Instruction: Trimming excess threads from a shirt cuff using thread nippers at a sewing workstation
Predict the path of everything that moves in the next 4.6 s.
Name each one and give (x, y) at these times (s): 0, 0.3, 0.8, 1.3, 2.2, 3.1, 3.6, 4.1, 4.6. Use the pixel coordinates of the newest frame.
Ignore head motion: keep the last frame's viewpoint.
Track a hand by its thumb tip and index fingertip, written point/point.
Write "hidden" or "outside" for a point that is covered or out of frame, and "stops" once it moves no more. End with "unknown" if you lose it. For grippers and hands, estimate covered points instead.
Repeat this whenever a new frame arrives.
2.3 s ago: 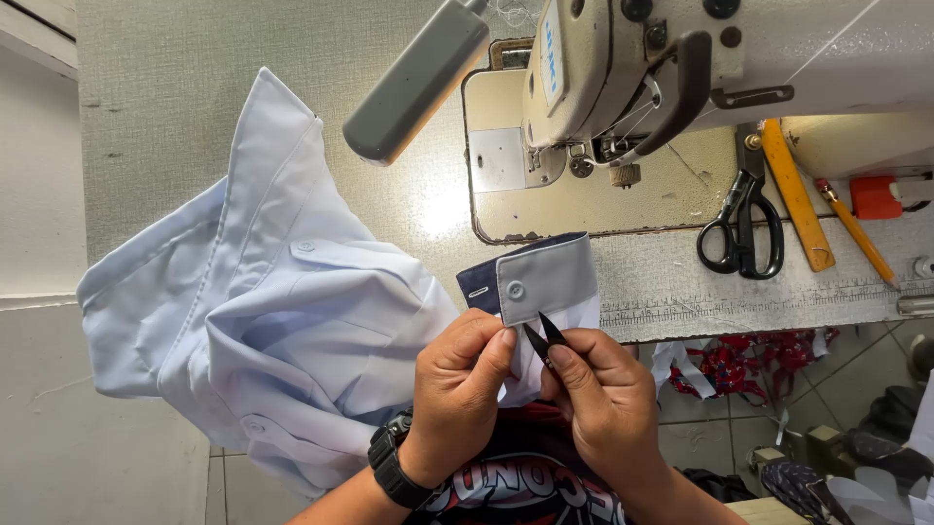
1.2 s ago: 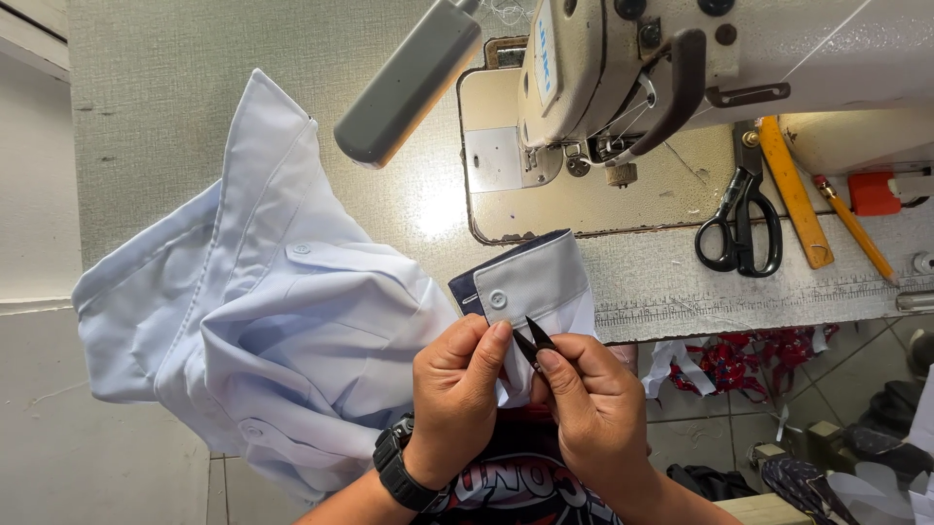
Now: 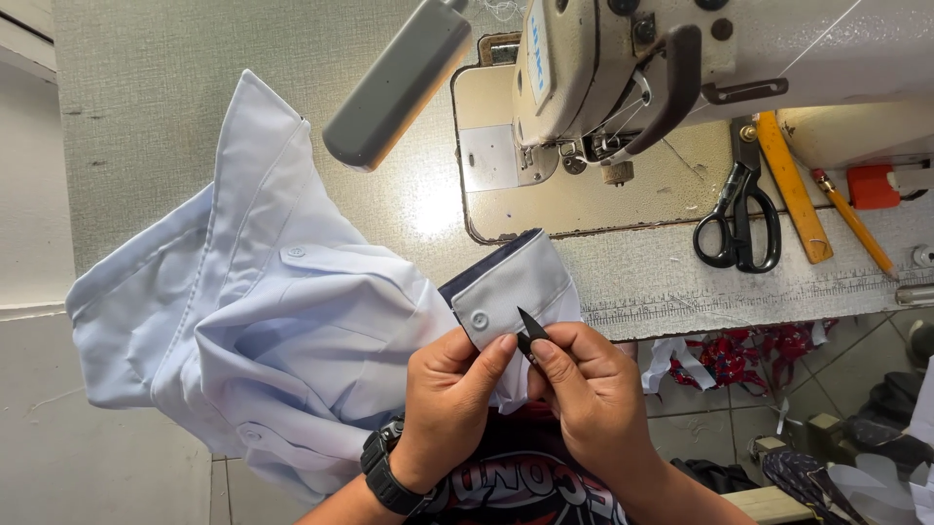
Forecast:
red-handled thread nippers with black blades: (539, 351) (555, 345) (550, 346) (523, 366) (545, 350) (517, 368) (515, 375) (513, 379) (522, 367)
left hand: (510, 343)/(518, 344) (502, 341)/(512, 345) (493, 364)/(499, 364) (476, 361)/(465, 363) (465, 369)/(457, 370) (491, 379)/(491, 384) (461, 409)/(468, 379) (486, 394)/(483, 396) (486, 411)/(479, 409)
right hand: (538, 349)/(528, 352) (556, 340)/(545, 346) (549, 345)/(539, 351) (523, 363)/(513, 374) (545, 346)/(535, 359) (516, 366)/(509, 378) (515, 375)/(506, 384) (513, 376)/(506, 388) (520, 364)/(511, 375)

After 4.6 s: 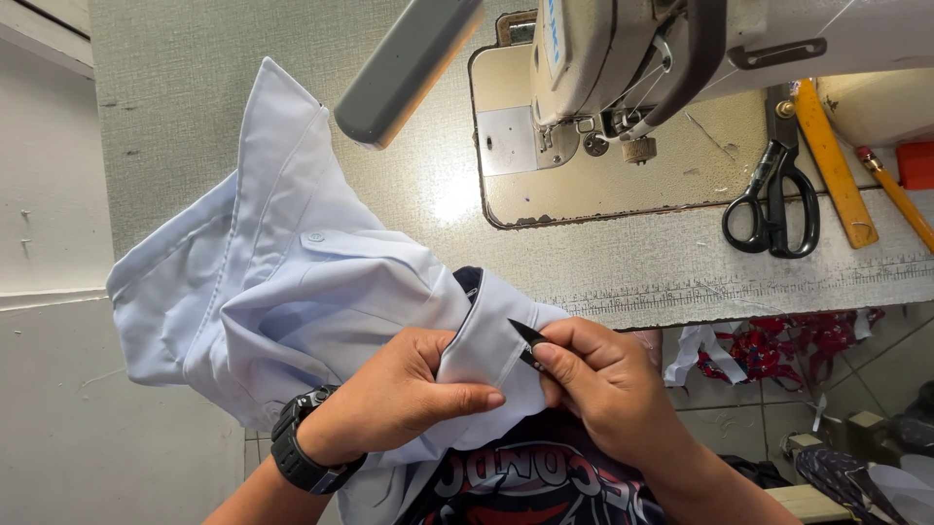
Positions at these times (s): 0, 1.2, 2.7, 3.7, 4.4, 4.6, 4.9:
red-handled thread nippers with black blades: (541, 354) (546, 368) (528, 385) (532, 386) stops
left hand: (504, 397)/(498, 395) (494, 409)/(493, 403) (495, 411)/(498, 390) (476, 414)/(461, 419) (493, 409)/(487, 405) (501, 404)/(499, 392) (500, 408)/(498, 398)
right hand: (540, 352)/(530, 363) (547, 367)/(534, 374) (528, 383)/(521, 397) stops

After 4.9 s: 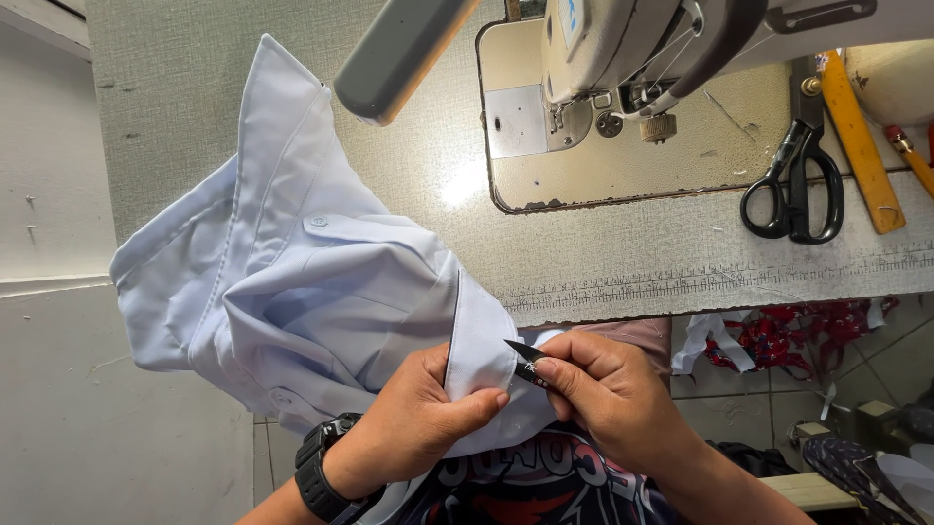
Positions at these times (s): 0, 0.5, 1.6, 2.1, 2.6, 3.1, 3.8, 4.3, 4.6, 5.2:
red-handled thread nippers with black blades: (541, 369) (544, 371) (539, 373) (530, 378) (524, 385) (540, 371) (526, 387) (531, 383) (541, 372) (535, 378)
left hand: (505, 396)/(503, 385) (503, 413)/(491, 406) (506, 406)/(493, 393) (496, 404)/(499, 391) (509, 407)/(502, 393) (500, 420)/(500, 397) (508, 405)/(504, 390) (509, 410)/(507, 387) (506, 412)/(506, 394) (505, 410)/(492, 409)
right hand: (537, 365)/(527, 380) (543, 367)/(539, 386) (538, 369)/(533, 385) (527, 376)/(529, 394) (524, 383)/(521, 400) (535, 370)/(537, 388) (524, 386)/(521, 403) (531, 382)/(533, 401) (538, 369)/(537, 384) (536, 377)/(531, 385)

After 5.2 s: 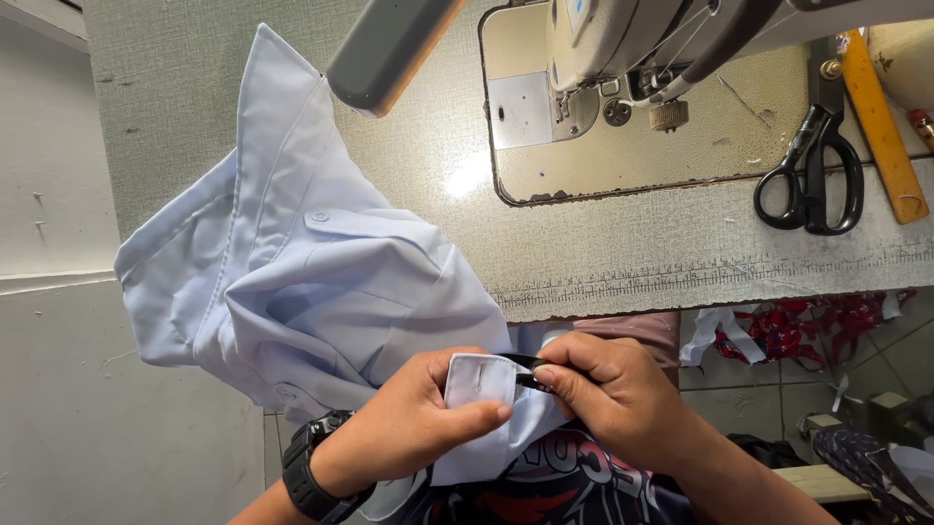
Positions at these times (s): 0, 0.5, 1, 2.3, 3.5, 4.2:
light blue shirt: (323, 281) (324, 282) (324, 281) (311, 304) (300, 313) (294, 309)
red-handled thread nippers with black blades: (541, 375) (540, 378) (548, 380) (679, 156) stops
left hand: (511, 408)/(498, 406) (517, 402)/(495, 407) (511, 406)/(492, 410) (493, 389)/(504, 369) (507, 422)/(534, 352) (545, 394)/(540, 395)
right hand: (542, 373)/(537, 381) (538, 377)/(538, 391) (547, 377)/(544, 388) (548, 382)/(537, 380) (790, 350)/(756, 330) (577, 391)/(556, 357)

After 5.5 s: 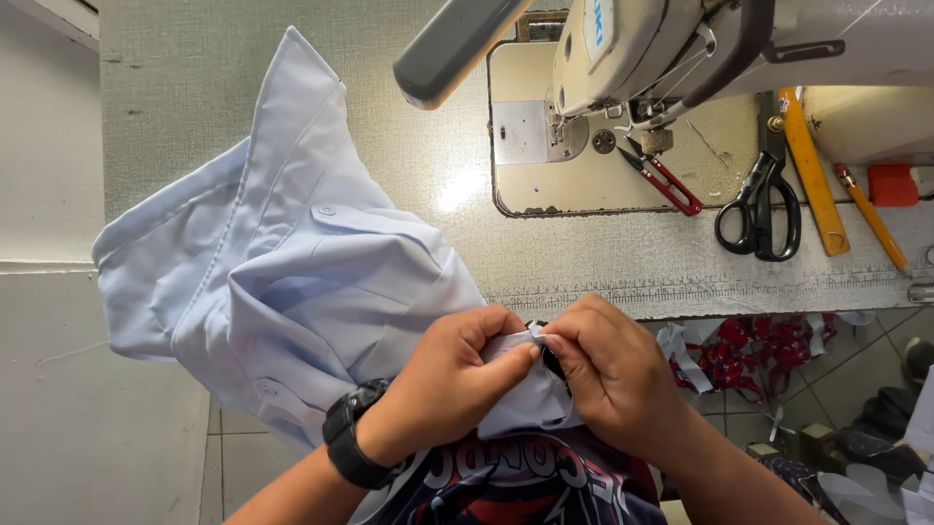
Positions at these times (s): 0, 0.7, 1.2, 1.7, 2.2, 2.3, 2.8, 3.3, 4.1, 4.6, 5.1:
red-handled thread nippers with black blades: (663, 178) (659, 201) (593, 340) (589, 334) (586, 332) (622, 351) (598, 361) (600, 334) (597, 341) (592, 341) (613, 346)
left hand: (533, 350)/(512, 366) (541, 352)/(528, 362) (550, 350)/(534, 355) (554, 348)/(536, 362) (552, 344)/(534, 360) (544, 340)/(530, 353) (545, 361)/(538, 380) (544, 355)/(531, 376) (555, 355)/(545, 378) (558, 357)/(543, 380) (557, 351)/(538, 371)
right hand: (556, 338)/(551, 343) (657, 206)/(659, 201) (593, 363)/(599, 340) (601, 379)/(590, 342) (597, 370)/(581, 334) (602, 361)/(611, 330) (574, 349)/(565, 345) (566, 351)/(563, 306) (598, 368)/(589, 346) (596, 378)/(588, 351) (591, 363)/(605, 331)

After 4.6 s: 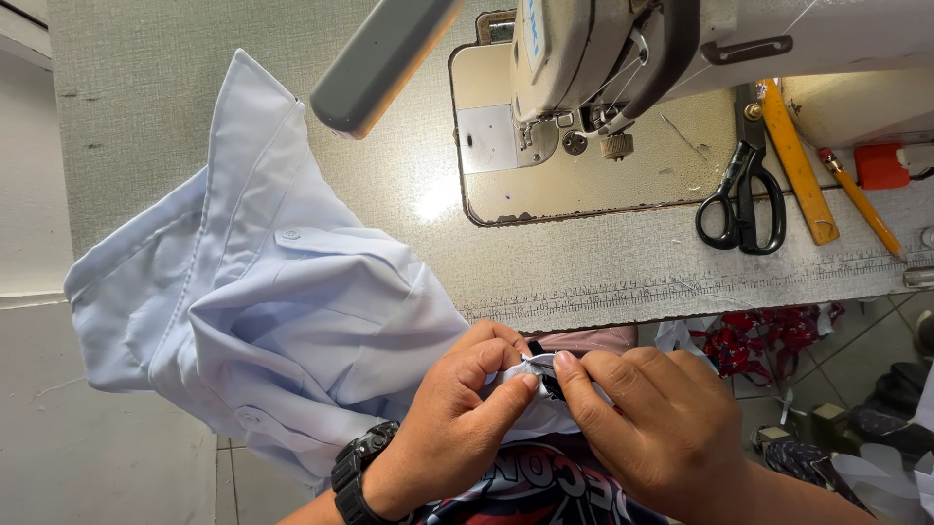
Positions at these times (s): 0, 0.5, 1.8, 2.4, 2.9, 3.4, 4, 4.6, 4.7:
red-handled thread nippers with black blades: (556, 366) (582, 367) (577, 353) (564, 393) (554, 397) (551, 393) (618, 289) (616, 248) (616, 248)
left hand: (534, 374)/(520, 398) (535, 366)/(516, 388) (532, 402)/(507, 422) (532, 411)/(517, 427) (533, 413)/(515, 429) (539, 402)/(511, 422) (529, 381)/(504, 399) (527, 371)/(508, 380) (535, 374)/(515, 382)
right hand: (570, 398)/(562, 368) (569, 378)/(580, 346) (540, 378)/(563, 375) (572, 397)/(567, 370) (579, 412)/(557, 376) (567, 402)/(555, 371) (597, 295)/(610, 265) (556, 359)/(544, 350) (548, 362)/(543, 352)

